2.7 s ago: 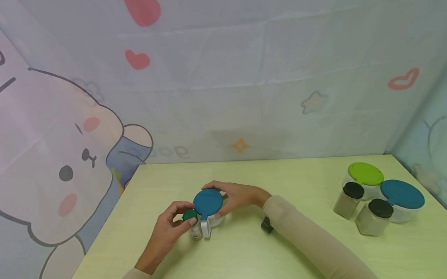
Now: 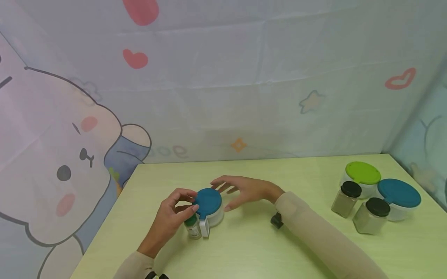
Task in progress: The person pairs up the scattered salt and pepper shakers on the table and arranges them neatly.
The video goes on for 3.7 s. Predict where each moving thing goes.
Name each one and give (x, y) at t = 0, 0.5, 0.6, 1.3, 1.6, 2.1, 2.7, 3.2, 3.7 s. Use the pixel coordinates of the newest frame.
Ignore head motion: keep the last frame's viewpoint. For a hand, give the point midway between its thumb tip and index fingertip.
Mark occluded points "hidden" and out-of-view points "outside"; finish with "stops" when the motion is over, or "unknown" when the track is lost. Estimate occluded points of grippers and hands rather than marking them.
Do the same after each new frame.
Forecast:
left hand: (197, 196) (199, 193) (199, 192) (208, 186) (213, 184) (222, 183) (234, 181) (242, 182) (249, 183)
right hand: (216, 193) (222, 192) (224, 192) (233, 184) (237, 181) (250, 179) (266, 179) (281, 179) (295, 178)

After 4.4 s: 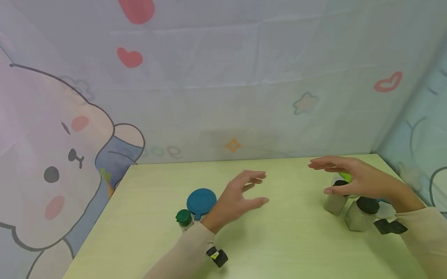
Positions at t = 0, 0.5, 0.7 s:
left hand: (263, 183) (275, 186) (280, 188)
right hand: (311, 174) (322, 170) (326, 168)

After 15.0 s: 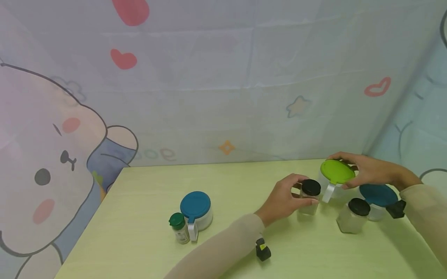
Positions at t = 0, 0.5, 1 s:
white container with lime green lid: (336, 179) (330, 180) (323, 182)
black-lidded glass jar of brown pepper: (309, 197) (299, 199) (287, 201)
left hand: (307, 189) (298, 191) (287, 193)
right hand: (324, 171) (319, 173) (313, 173)

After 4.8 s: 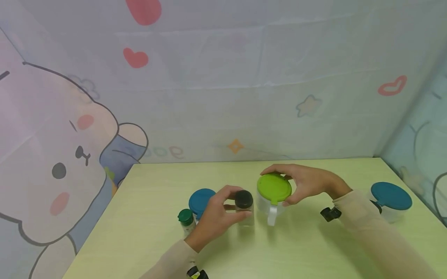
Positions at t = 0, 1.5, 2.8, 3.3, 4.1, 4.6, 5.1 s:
white container with lime green lid: (274, 195) (259, 199) (252, 203) stops
black-lidded glass jar of brown pepper: (244, 208) (236, 215) (235, 218) (236, 219) (237, 219) stops
left hand: (246, 198) (237, 205) (237, 209) (238, 209) stops
right hand: (267, 186) (254, 191) (248, 194) stops

